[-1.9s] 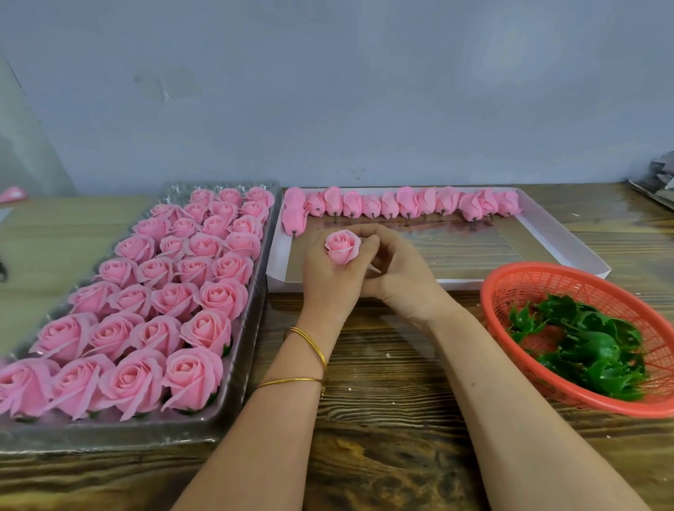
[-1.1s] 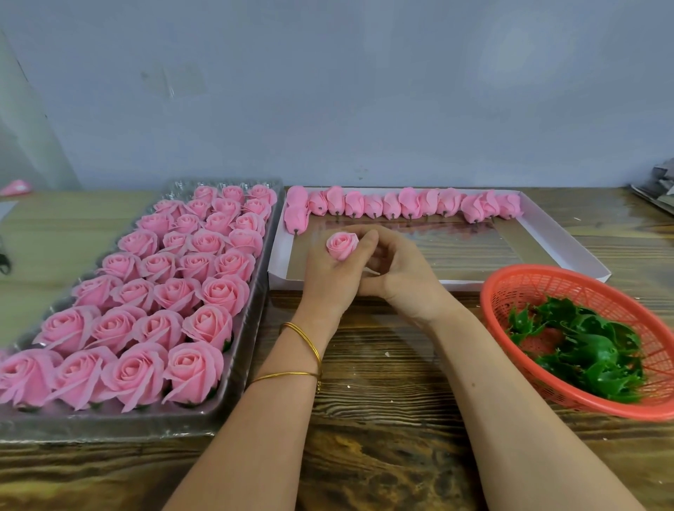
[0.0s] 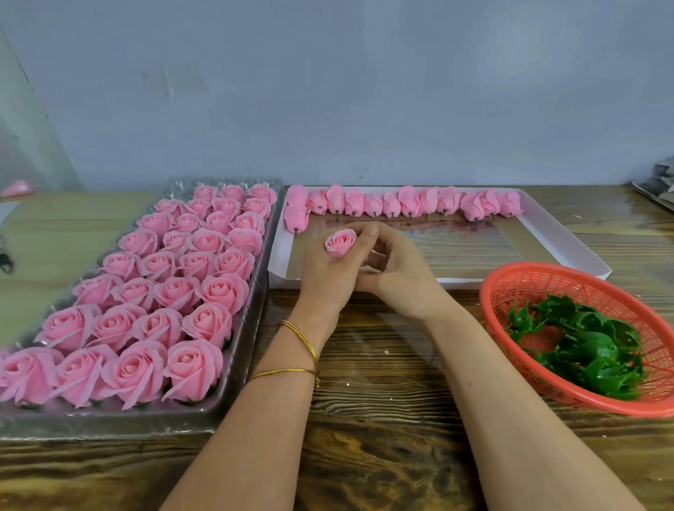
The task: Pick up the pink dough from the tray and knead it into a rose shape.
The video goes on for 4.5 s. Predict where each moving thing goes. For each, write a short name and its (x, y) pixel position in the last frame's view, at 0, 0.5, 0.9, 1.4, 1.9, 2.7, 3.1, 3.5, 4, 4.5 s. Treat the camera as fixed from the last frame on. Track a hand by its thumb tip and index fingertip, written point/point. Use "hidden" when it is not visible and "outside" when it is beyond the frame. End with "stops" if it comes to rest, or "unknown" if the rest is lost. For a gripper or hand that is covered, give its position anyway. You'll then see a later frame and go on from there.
pink rose bud: (340, 243) (338, 242) (339, 246) (335, 246) (334, 246) (337, 246) (342, 256) (340, 256) (326, 243) (328, 242)
left hand: (375, 229)/(376, 227) (365, 224)/(373, 231) (374, 233)/(370, 247) (367, 215)/(372, 251) (360, 218)/(370, 254) (363, 219)/(370, 234) (375, 229)/(380, 251) (371, 226)/(377, 250) (343, 210)/(355, 243) (365, 216)/(362, 230)
right hand: (342, 283)/(342, 237) (342, 283)/(338, 239) (340, 281)/(340, 235) (336, 281)/(341, 246) (339, 281)/(338, 244) (360, 242)/(353, 221) (340, 246)/(345, 228) (338, 243)/(344, 237) (345, 275)/(336, 253) (339, 275)/(334, 249)

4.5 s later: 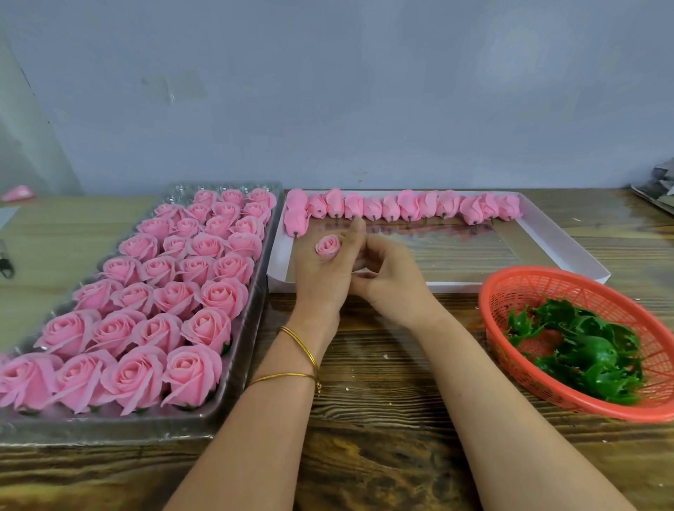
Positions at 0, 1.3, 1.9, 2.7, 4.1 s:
left hand: (364, 221)/(361, 234) (355, 217)/(364, 247) (354, 218)/(358, 236) (354, 217)/(365, 243) (340, 213)/(355, 259)

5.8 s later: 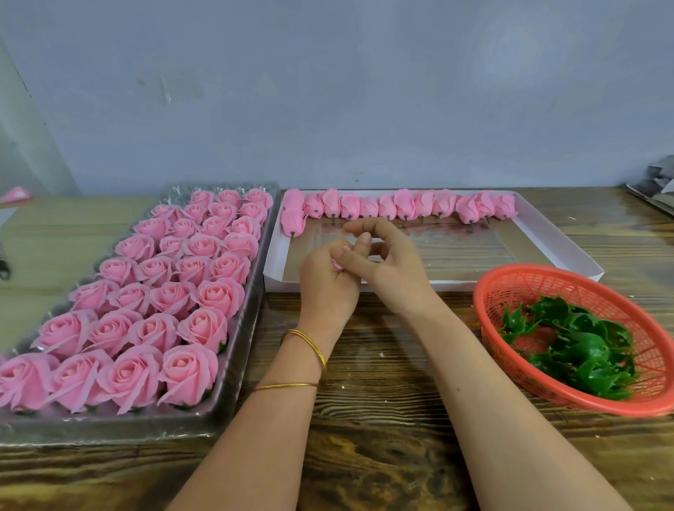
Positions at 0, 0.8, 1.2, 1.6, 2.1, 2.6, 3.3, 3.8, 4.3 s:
pink rose bud: (337, 262) (328, 252) (322, 247) stops
left hand: (364, 232)/(364, 261) (345, 226)/(357, 249) (343, 219)/(354, 246) (344, 221)/(350, 250) (335, 210)/(346, 247) (343, 217)/(348, 246) (339, 209)/(351, 244) (348, 222)/(350, 253) (335, 211)/(351, 236)
right hand: (333, 251)/(344, 230) (356, 233)/(339, 246) (334, 280)/(334, 258) (335, 274)/(329, 265) (326, 288)/(326, 260) (332, 278)/(330, 272) (326, 282)/(331, 253) (335, 280)/(329, 265) (326, 280)/(334, 255)

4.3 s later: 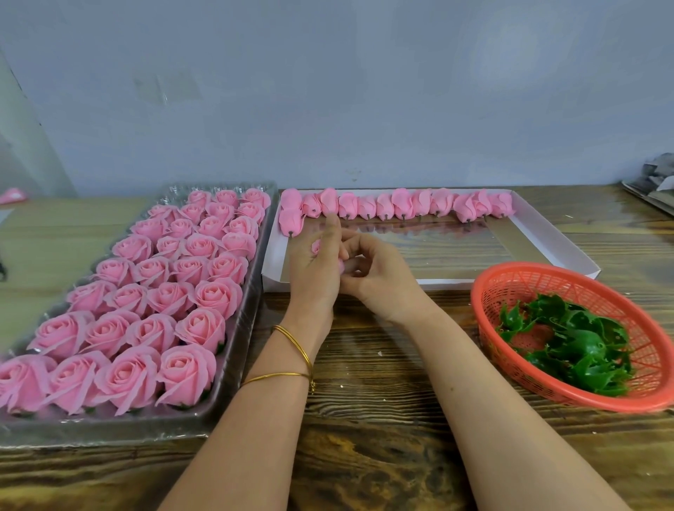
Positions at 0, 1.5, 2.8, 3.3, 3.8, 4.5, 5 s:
pink rose bud: (316, 248) (314, 247) (320, 244) (314, 244) (333, 252) (331, 260) (322, 250)
left hand: (332, 210)/(349, 236) (335, 213)/(349, 250) (351, 218)/(358, 239) (333, 219)/(349, 237) (357, 234)/(369, 253) (366, 235)/(383, 251) (341, 222)/(352, 247)
right hand: (324, 279)/(332, 254) (328, 282)/(326, 268) (332, 279)/(330, 262) (348, 256)/(341, 241) (337, 241)/(342, 245) (333, 254)/(338, 246) (343, 229)/(336, 257)

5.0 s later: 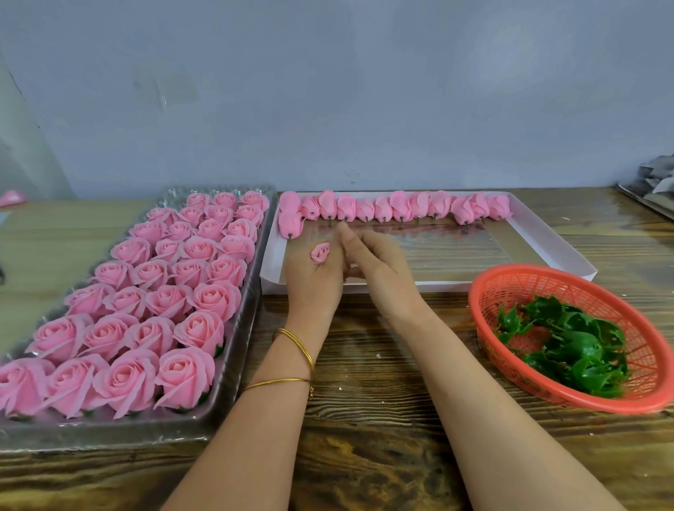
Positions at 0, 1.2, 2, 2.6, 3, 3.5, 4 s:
left hand: (339, 224)/(350, 249) (344, 222)/(348, 246) (350, 224)/(355, 234) (358, 234)/(367, 249) (359, 235)/(367, 241) (357, 234)/(370, 247) (346, 230)/(338, 271)
right hand: (341, 231)/(334, 260) (331, 283)/(318, 261) (337, 276)/(325, 260) (329, 250)/(336, 248) (331, 250)/(333, 250) (329, 252)/(334, 251) (423, 213)/(419, 219)

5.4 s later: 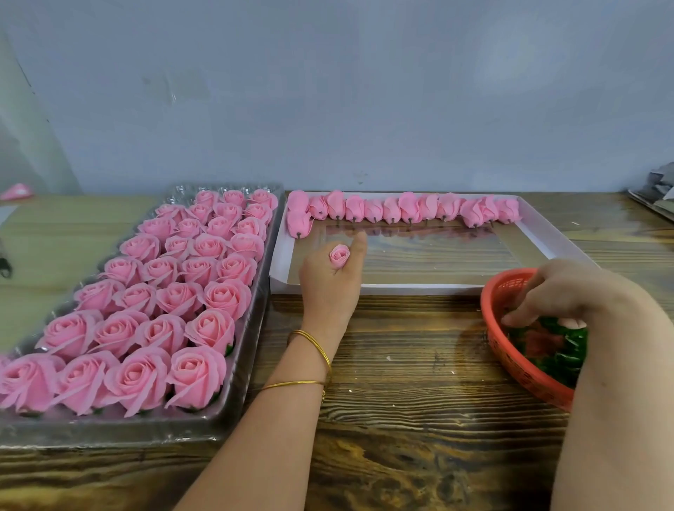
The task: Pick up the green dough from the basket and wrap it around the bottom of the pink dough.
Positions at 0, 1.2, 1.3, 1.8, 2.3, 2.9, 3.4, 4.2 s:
green calyx: hidden (539, 304) (540, 307) (538, 298) (460, 238) (385, 264) stops
green calyx: hidden (539, 307) (540, 310) (538, 302) (460, 243) (384, 269) stops
left hand: (359, 232)/(350, 274) (360, 232)/(349, 275) (359, 234)/(349, 276) (361, 232)/(351, 272) (362, 233)/(355, 272) (370, 234)/(360, 272) (365, 242)/(363, 275) (376, 236)/(370, 281)
right hand: (491, 314)/(504, 302) (526, 292)/(526, 286) (533, 294)/(523, 288) (530, 282)/(526, 265) (471, 232)/(473, 219) (397, 254)/(393, 246) (396, 249)/(387, 250) (390, 249)/(394, 260)

